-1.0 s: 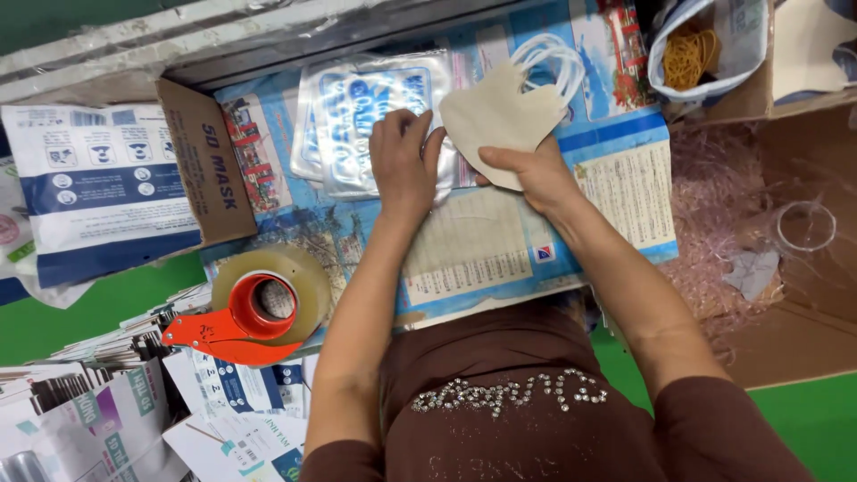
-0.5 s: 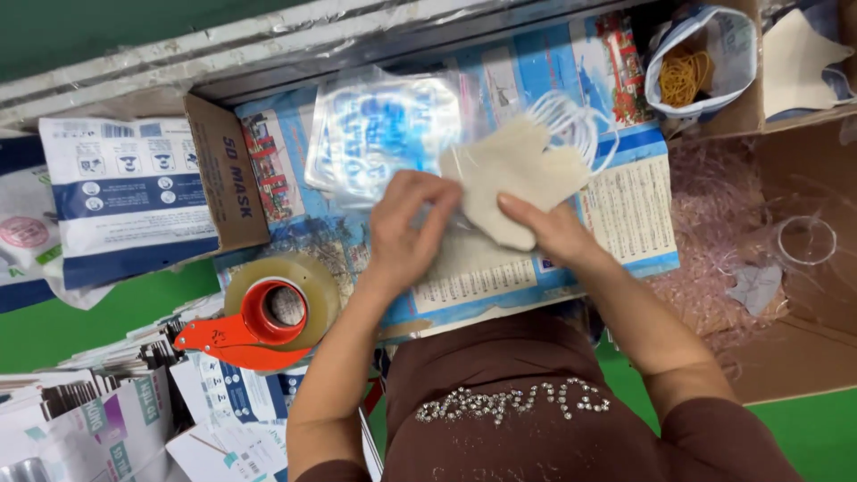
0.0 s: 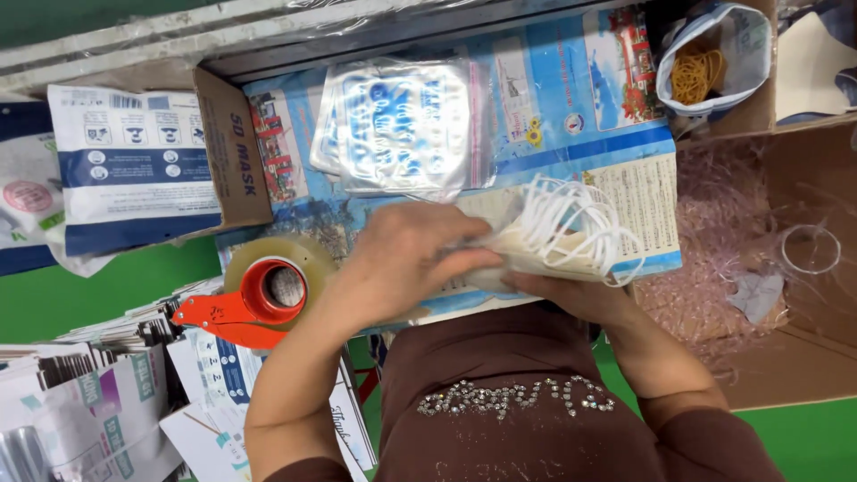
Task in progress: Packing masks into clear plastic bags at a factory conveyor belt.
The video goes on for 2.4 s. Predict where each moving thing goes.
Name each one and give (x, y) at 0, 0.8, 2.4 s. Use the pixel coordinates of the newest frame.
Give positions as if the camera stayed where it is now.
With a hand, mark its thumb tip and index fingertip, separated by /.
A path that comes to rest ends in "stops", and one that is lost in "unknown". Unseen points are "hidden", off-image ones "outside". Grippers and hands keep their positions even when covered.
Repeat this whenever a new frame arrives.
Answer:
stack of cream masks with white ear loops: (542, 250) (521, 291) (516, 273)
clear plastic bag: (482, 257) (521, 268) (504, 258)
left hand: (489, 260)/(477, 213) (514, 279)/(520, 260) (485, 250)/(494, 218)
right hand: (513, 275)/(515, 235) (540, 281)/(527, 270) outside

